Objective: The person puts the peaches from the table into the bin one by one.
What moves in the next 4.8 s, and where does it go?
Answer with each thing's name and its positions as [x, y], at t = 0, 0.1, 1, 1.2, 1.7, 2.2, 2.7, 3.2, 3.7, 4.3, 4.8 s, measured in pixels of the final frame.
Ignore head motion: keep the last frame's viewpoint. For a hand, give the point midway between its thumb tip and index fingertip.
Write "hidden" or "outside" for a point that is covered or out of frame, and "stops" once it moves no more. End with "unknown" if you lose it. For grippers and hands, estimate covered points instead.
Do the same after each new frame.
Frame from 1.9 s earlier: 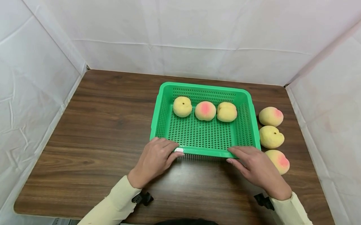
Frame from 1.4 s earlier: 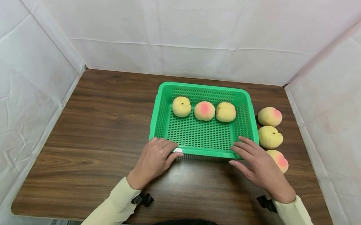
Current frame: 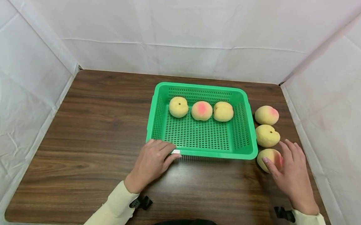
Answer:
yellow peach with pink blush: [270, 161] [270, 161] [269, 159] [269, 159] [269, 159] [270, 159] [274, 159] [278, 158] [280, 158] [280, 157] [279, 154]
right hand: [269, 148] [270, 149] [264, 153] [263, 154] [264, 152] [266, 153] [270, 154] [273, 153] [274, 153] [276, 152] [273, 150]

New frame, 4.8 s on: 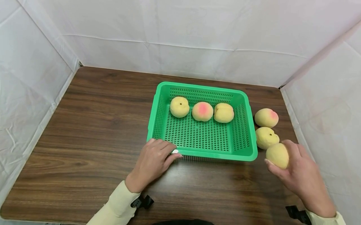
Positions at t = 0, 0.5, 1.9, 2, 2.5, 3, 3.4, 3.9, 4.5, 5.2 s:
yellow peach with pink blush: [279, 157] [275, 153] [258, 145] [258, 144] [253, 142] [247, 139] [242, 136] [237, 134] [227, 131] [219, 129]
right hand: [273, 152] [269, 149] [252, 143] [251, 143] [246, 140] [240, 137] [236, 134] [229, 132] [221, 131] [213, 130]

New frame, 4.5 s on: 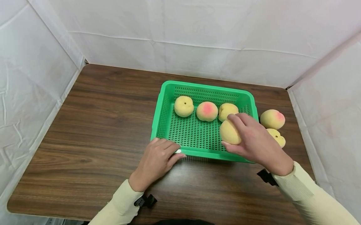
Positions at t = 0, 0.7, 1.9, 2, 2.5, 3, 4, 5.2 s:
yellow peach with pink blush: [232, 133] [224, 130] [210, 127] [209, 127] [203, 127] [198, 127] [188, 130] [183, 133]
right hand: [226, 132] [218, 130] [204, 127] [202, 127] [197, 127] [192, 129] [184, 133] [181, 136]

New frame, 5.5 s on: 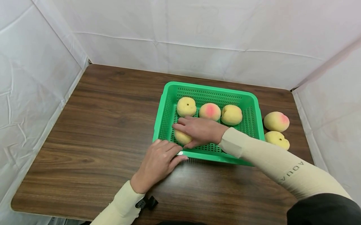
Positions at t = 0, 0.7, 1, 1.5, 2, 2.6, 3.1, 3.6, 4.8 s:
right hand: [181, 138] [179, 140] [180, 139] [179, 138] [180, 138] [181, 136] [182, 135] [186, 134] [218, 124]

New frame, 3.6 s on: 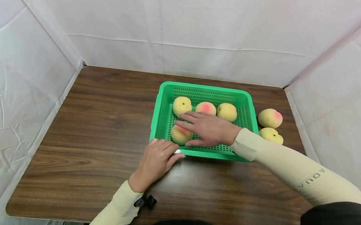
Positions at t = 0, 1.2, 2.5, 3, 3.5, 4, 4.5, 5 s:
right hand: [182, 133] [214, 122] [270, 110] [270, 125] [266, 132] [263, 133] [264, 133] [269, 132]

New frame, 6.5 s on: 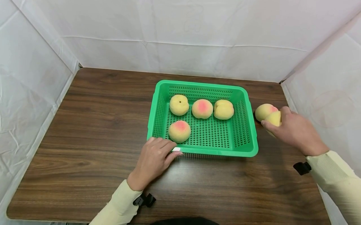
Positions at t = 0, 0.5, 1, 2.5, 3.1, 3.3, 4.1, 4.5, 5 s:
yellow peach: [275, 122] [271, 120] [262, 117] [228, 118] [213, 119] [209, 121] [203, 127] [201, 129] [200, 131]
right hand: [271, 121] [265, 118] [256, 117] [225, 119] [210, 121] [205, 124] [199, 130] [199, 133] [196, 135]

